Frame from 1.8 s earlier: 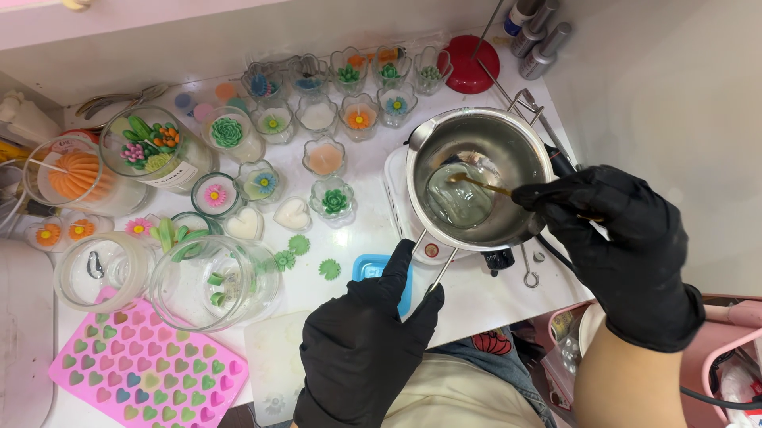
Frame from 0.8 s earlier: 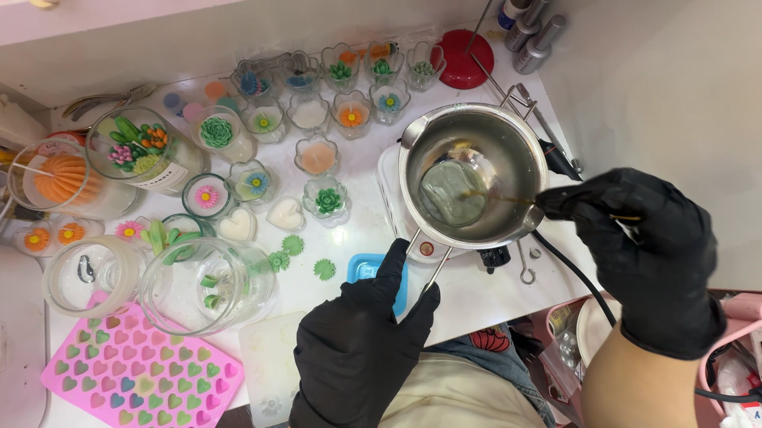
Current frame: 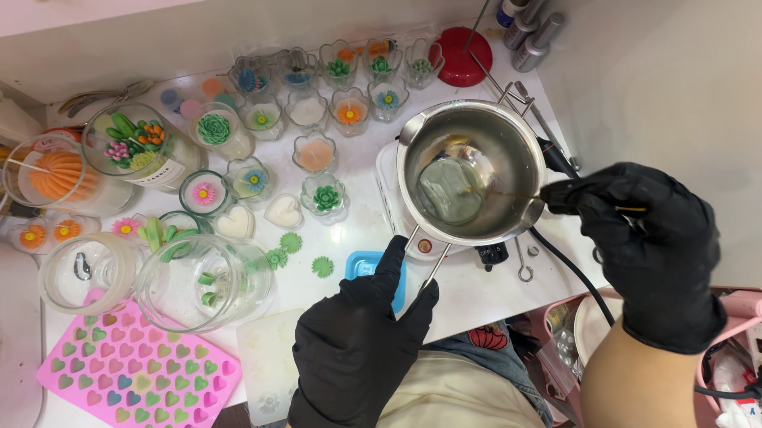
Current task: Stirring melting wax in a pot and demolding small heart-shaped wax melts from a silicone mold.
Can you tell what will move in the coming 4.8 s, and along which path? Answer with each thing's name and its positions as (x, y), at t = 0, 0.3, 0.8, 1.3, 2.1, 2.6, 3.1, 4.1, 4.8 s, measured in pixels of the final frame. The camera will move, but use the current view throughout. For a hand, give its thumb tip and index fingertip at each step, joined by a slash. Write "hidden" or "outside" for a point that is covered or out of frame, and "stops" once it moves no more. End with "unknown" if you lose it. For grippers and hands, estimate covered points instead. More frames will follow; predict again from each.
long gold stirring spoon: (545, 199) (551, 184) (521, 194) (513, 187) (501, 186) (551, 156) (508, 154) (501, 177) (510, 195)
right hand: (585, 203)/(594, 196) (595, 182)/(596, 180) (553, 199)/(572, 184) (552, 189)/(565, 174) (544, 189)/(548, 173) (599, 140)/(598, 138) (533, 147)/(537, 145) (514, 185)/(539, 168) (530, 198)/(566, 186)

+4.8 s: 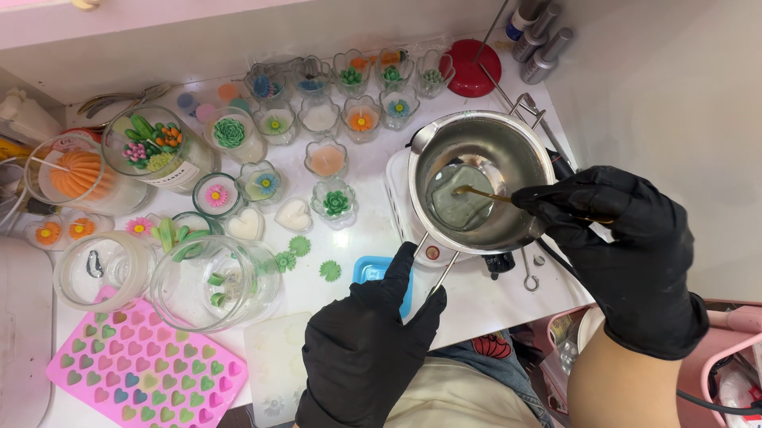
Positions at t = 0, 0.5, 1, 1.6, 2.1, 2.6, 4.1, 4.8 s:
long gold stirring spoon: (517, 202) (516, 199) (519, 191) (528, 225) (555, 198) (552, 161) (522, 198) (520, 195)
right hand: (536, 206)/(572, 195) (541, 210)/(556, 190) (544, 204)/(554, 184) (540, 224)/(555, 209) (583, 194)/(592, 183) (592, 134)/(576, 137) (548, 198)/(548, 201) (548, 193)/(559, 189)

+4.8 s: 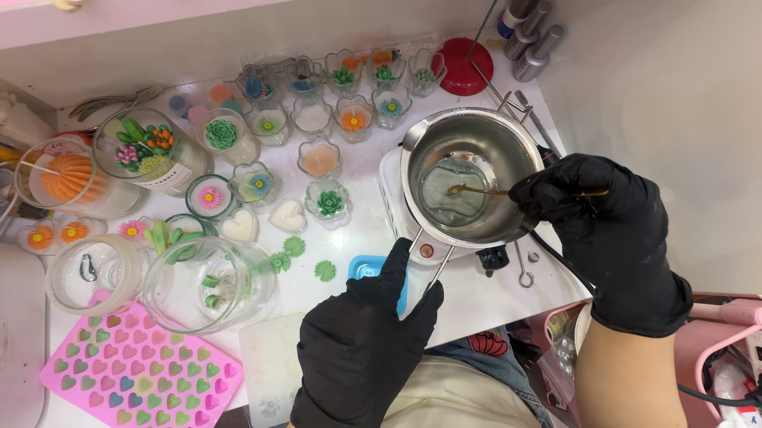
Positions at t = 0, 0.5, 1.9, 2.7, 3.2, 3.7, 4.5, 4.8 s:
long gold stirring spoon: (514, 193) (520, 188) (529, 180) (507, 192) (513, 199) (510, 200) (506, 206) (508, 194)
left hand: (434, 292)/(403, 237) (434, 293)/(403, 240) (430, 311)/(395, 240) stops
right hand: (542, 190)/(553, 186) (547, 189)/(560, 178) (555, 170)/(552, 164) (538, 197)/(533, 182) (540, 205)/(534, 191) (537, 200)/(532, 183) (530, 209)/(529, 185) (538, 195)/(531, 182)

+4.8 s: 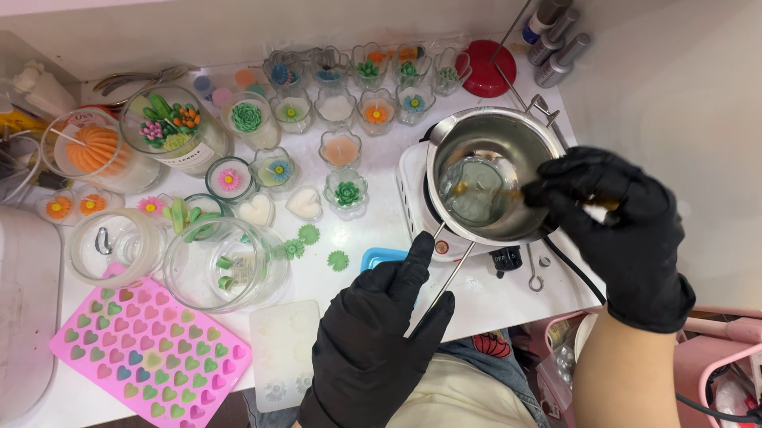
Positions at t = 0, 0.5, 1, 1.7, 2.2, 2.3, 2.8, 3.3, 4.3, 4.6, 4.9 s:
stainless steel melting pot: (495, 176) (494, 176) (497, 178) (495, 178) (495, 183) (495, 183) (493, 181) (493, 182) (507, 192) (518, 199) (522, 198)
long gold stirring spoon: (526, 195) (533, 180) (545, 178) (537, 178) (583, 175) (581, 174) (571, 175) (579, 174) (606, 203) (601, 215) (576, 225)
translucent wax block: (474, 190) (473, 193) (473, 196) (475, 196) (472, 195) (467, 196) (461, 198) (468, 197) (480, 198) (494, 201) (497, 198)
left hand: (445, 304)/(426, 233) (446, 304)/(426, 234) (448, 303)/(430, 235) (450, 303)/(429, 236) (449, 305)/(428, 235) (449, 305)/(428, 235) (447, 300)/(425, 234) (446, 300)/(426, 235) (446, 310)/(446, 238) (445, 303)/(462, 248) (431, 297)/(463, 246)
right hand: (555, 198)/(550, 184) (559, 188)/(547, 178) (576, 170)/(584, 154) (553, 181)/(551, 180) (620, 150)/(620, 155) (621, 149)/(619, 153) (615, 157)/(603, 162) (627, 154)/(615, 158) (657, 188)/(651, 190) (653, 202)/(640, 206) (634, 217)/(614, 214)

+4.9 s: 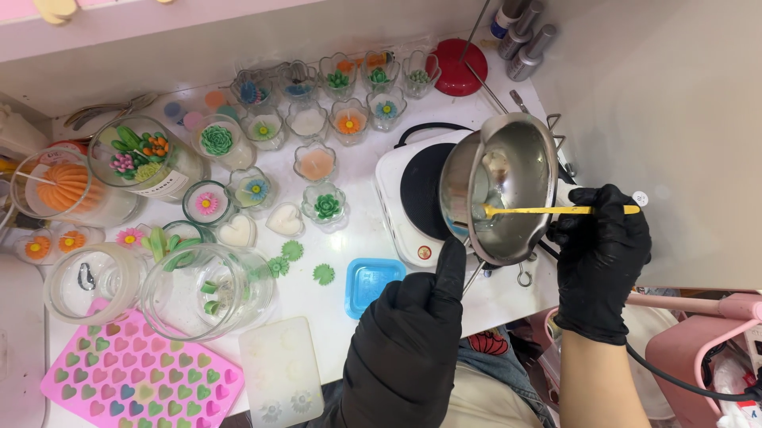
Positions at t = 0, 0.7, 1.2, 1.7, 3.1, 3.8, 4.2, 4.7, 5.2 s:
stainless steel melting pot: (500, 189) (470, 176) stops
long gold stirring spoon: (560, 210) (553, 178) (543, 182) (540, 185) (526, 205) (467, 120) (482, 119) (531, 177) (503, 238)
translucent wax block: (480, 190) (450, 192) (439, 195) (439, 197) (441, 195) (457, 195) (448, 192) (451, 191) (449, 180)
left hand: (419, 295)/(445, 242) (422, 295)/(407, 232) (404, 273)/(389, 216) (382, 221)/(398, 175) (440, 304)/(387, 220) (421, 288)/(400, 229) (421, 292)/(401, 229) (424, 290)/(403, 228) (425, 286)/(403, 225)
right hand: (614, 197)/(596, 196) (581, 175)/(578, 173) (583, 170)/(579, 168) (574, 178)/(574, 169) (546, 212)/(562, 204) (476, 98)/(469, 84) (493, 74)/(482, 69) (547, 159)/(538, 153) (532, 287)/(507, 249)

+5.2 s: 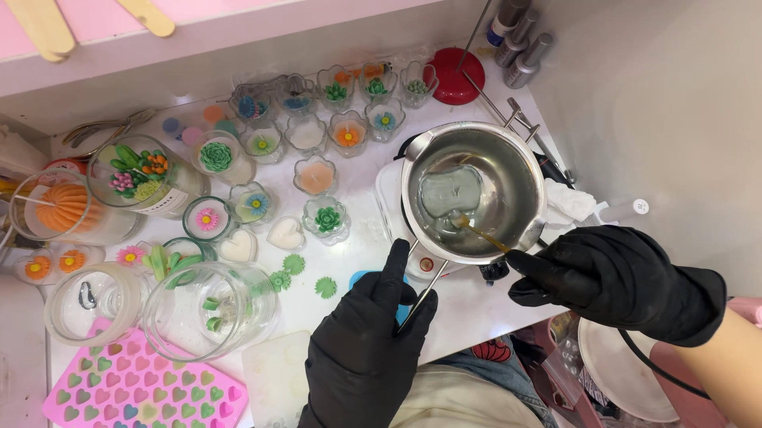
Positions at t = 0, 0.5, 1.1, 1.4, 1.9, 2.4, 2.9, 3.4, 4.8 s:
stainless steel melting pot: (473, 193) (473, 192) (472, 192) (473, 192) (472, 191) (472, 194) (473, 191) (475, 190) (490, 192)
long gold stirring spoon: (506, 248) (536, 246) (527, 199) (506, 200) (492, 201) (547, 171) (536, 175) (536, 174) (530, 182)
translucent wax block: (450, 191) (455, 206) (451, 205) (453, 203) (452, 204) (449, 204) (438, 204) (450, 203) (477, 211)
left hand: (428, 302)/(404, 242) (427, 302)/(404, 242) (429, 303)/(403, 242) (430, 302)/(403, 241) (431, 302)/(403, 242) (429, 305)/(402, 239) (432, 303)/(404, 242) (433, 302)/(406, 236) (449, 309)/(428, 238)
right hand: (537, 298)/(511, 260) (562, 281)/(552, 251) (549, 197)/(550, 178) (533, 214)/(516, 191) (513, 200)/(496, 188) (592, 133)/(565, 154) (584, 143)/(563, 154) (588, 137)/(562, 155) (561, 167)/(533, 173)

